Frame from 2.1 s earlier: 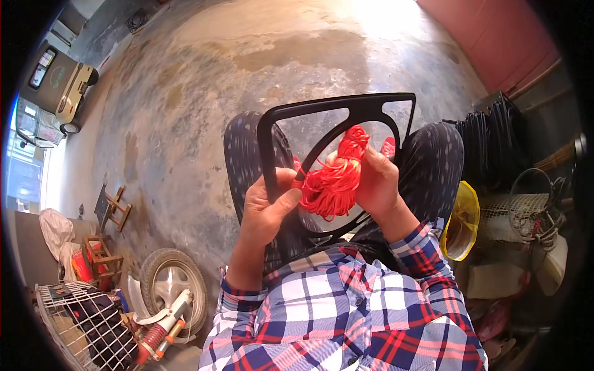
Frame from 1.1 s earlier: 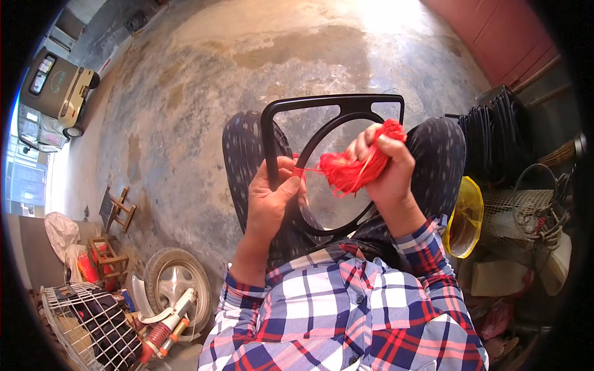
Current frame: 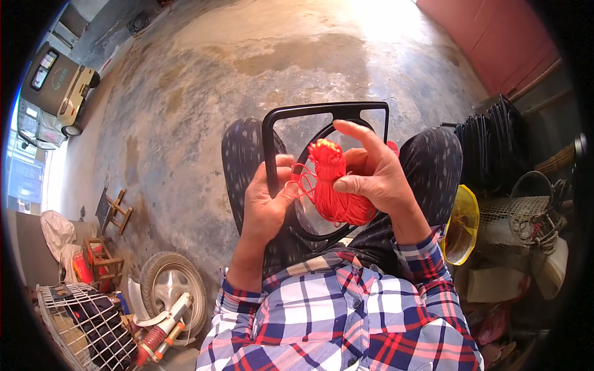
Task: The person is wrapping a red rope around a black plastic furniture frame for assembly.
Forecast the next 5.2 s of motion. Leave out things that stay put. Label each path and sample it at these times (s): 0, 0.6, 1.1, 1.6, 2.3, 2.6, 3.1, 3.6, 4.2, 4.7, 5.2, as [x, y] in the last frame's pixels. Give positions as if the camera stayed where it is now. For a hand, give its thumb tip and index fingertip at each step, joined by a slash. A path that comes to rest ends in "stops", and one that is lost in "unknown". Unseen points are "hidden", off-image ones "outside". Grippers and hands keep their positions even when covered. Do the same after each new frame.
black plastic frame with inner ring: [327, 174] [347, 177] [346, 177] [352, 181] [330, 174] [319, 170] [321, 169] [317, 168] [310, 166] [319, 169] [335, 171]
red rope bundle: [336, 185] [337, 172] [331, 169] [322, 183] [363, 194] [368, 195] [359, 186] [351, 188] [361, 164] [323, 190] [305, 179]
left hand: [299, 182]/[298, 170] [322, 193]/[328, 173] [315, 191]/[321, 175] [314, 216]/[305, 164] [291, 193]/[293, 182] [282, 188]/[281, 171] [273, 178]/[275, 172] [267, 175]/[271, 173] [271, 181]/[272, 176] [284, 185]/[282, 176] [305, 199]/[300, 168]
right hand: [337, 181]/[338, 130] [335, 147]/[340, 143] [363, 147]/[354, 146] [331, 136]/[311, 141] [393, 162]/[359, 162] [397, 165]/[366, 171] [369, 151]/[348, 162] [358, 158]/[340, 165] [392, 133]/[374, 134] [335, 187]/[325, 145] [358, 149]/[345, 148]

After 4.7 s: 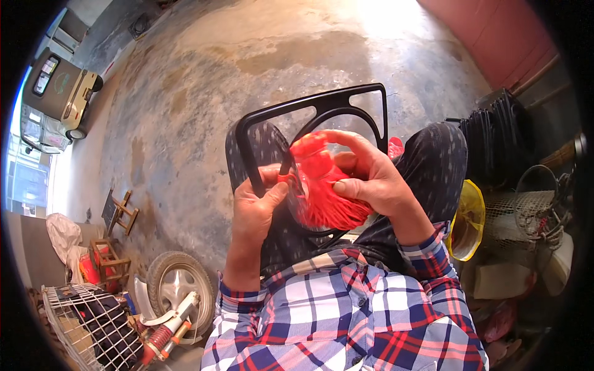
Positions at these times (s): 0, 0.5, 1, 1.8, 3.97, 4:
black plastic frame with inner ring: [321, 165] [336, 167] [348, 175] [336, 169] [326, 166] [325, 166]
red rope bundle: [325, 185] [307, 175] [320, 178] [346, 176] [332, 187] [332, 190]
left hand: [286, 182]/[284, 173] [307, 196]/[301, 164] [312, 214]/[309, 184] [299, 195]/[300, 185] [293, 180]/[292, 170] [293, 180]/[291, 168]
right hand: [336, 183]/[326, 141] [358, 144]/[346, 143] [338, 149]/[315, 150] [380, 162]/[337, 146] [346, 187]/[326, 143] [343, 196]/[323, 143]

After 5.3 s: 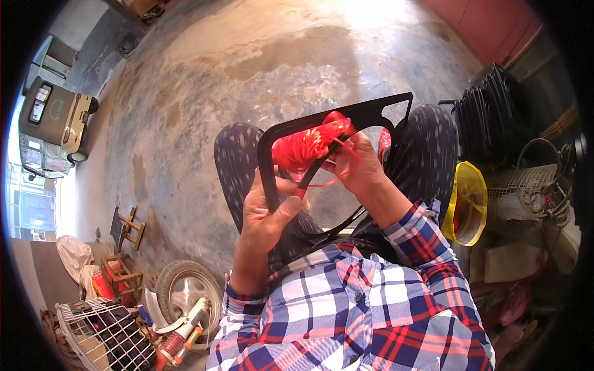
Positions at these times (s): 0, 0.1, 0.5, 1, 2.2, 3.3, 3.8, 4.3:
black plastic frame with inner ring: [334, 170] [329, 168] [308, 163] [311, 166] [312, 163] [331, 169] [332, 169] [320, 168]
red rope bundle: [311, 146] [311, 152] [340, 179] [336, 202] [321, 187] [304, 173] [303, 138] [330, 145]
left hand: [300, 198]/[301, 193] [295, 195]/[298, 189] [270, 190]/[273, 181] [277, 186]/[273, 162] [282, 186]/[281, 171] [297, 207]/[293, 169] [302, 209]/[299, 192] [284, 195]/[284, 182]
right hand: [349, 125]/[328, 127] [348, 134]/[330, 133] [359, 167]/[317, 147] [348, 192]/[314, 185] [328, 185]/[307, 140] [340, 144]/[325, 147] [335, 133]/[318, 132] [368, 142]/[322, 121]

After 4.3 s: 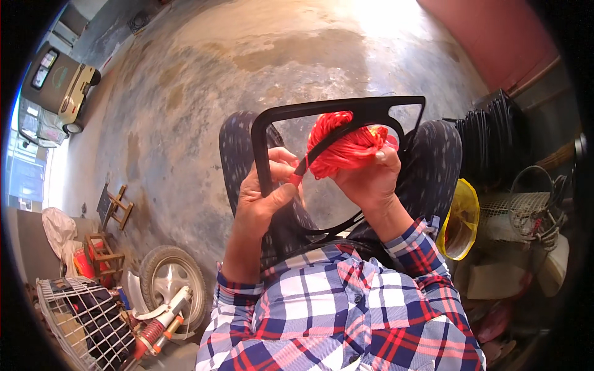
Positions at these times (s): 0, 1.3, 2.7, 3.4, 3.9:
black plastic frame with inner ring: [334, 167] [325, 163] [320, 151] [318, 150] [311, 146]
red rope bundle: [345, 146] [331, 178] [331, 157] [308, 133] [304, 143]
left hand: [295, 189]/[296, 176] [284, 174]/[286, 158] [245, 154]/[246, 139] [283, 127]/[277, 115] [291, 113]/[284, 102]
right hand: [384, 148]/[339, 121] [330, 179]/[338, 161] [335, 166]/[326, 129] [317, 147]/[314, 104] [318, 131]/[312, 108]

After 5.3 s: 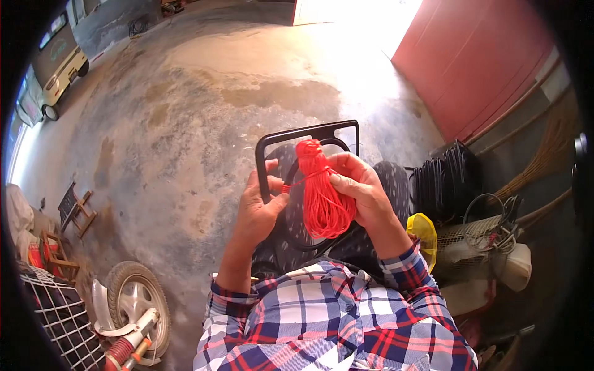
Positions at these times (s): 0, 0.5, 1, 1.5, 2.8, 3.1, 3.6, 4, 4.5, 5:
black plastic frame with inner ring: [314, 190] [317, 188] [328, 186] [323, 186] [310, 182] [311, 182] [306, 179] [307, 181] stops
red rope bundle: [323, 190] [305, 189] [305, 198] [303, 172] [311, 176] [293, 210] [317, 212] [320, 211] [323, 210] [321, 206]
left hand: [286, 195]/[284, 188] [303, 200]/[301, 172] [302, 218]/[296, 191] [294, 209]/[293, 194] [280, 198]/[280, 190] [280, 202]/[279, 194] [277, 196]/[276, 183] [276, 195]/[272, 185] [269, 187]/[274, 185] [273, 186]/[275, 186]
right hand: [333, 174]/[327, 161] [310, 165]/[311, 159] [306, 169]/[290, 165] [325, 150]/[310, 152] [348, 165]/[332, 161] [298, 212]/[289, 193] [316, 199]/[308, 188] [315, 198]/[309, 187] [317, 194]/[313, 188] [322, 187]/[318, 182]

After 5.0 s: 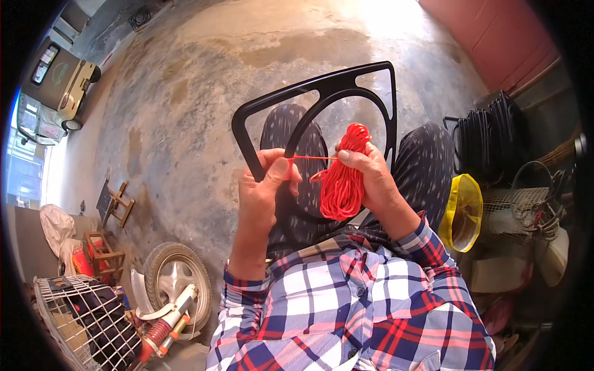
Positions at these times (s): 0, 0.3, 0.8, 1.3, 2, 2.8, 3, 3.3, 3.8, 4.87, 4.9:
black plastic frame with inner ring: [323, 150] [329, 152] [332, 152] [325, 147] [349, 155] [333, 155] [327, 151] [323, 151] [335, 152] [343, 153] [343, 151]
red rope bundle: [344, 174] [357, 129] [402, 142] [363, 171] [316, 169] [402, 168] [441, 199] [467, 186] [334, 169] [337, 179] [338, 177]
left hand: [283, 157]/[287, 156] [296, 166]/[297, 160] [294, 164]/[293, 160] [287, 162]/[286, 159] [314, 184]/[304, 142] [297, 173]/[297, 166] [287, 166]/[290, 163] [285, 166]/[288, 162] [303, 172]/[305, 164] [311, 175]/[313, 169] [310, 174]/[312, 168]
right hand: [343, 152]/[340, 146] [386, 111]/[374, 110] [435, 119]/[419, 111] [383, 173]/[358, 132] [368, 139]/[351, 140] [419, 139]/[398, 137] [480, 189]/[450, 187] [497, 158]/[479, 158] [319, 156]/[319, 147] [334, 175]/[311, 157] [335, 175]/[315, 159]

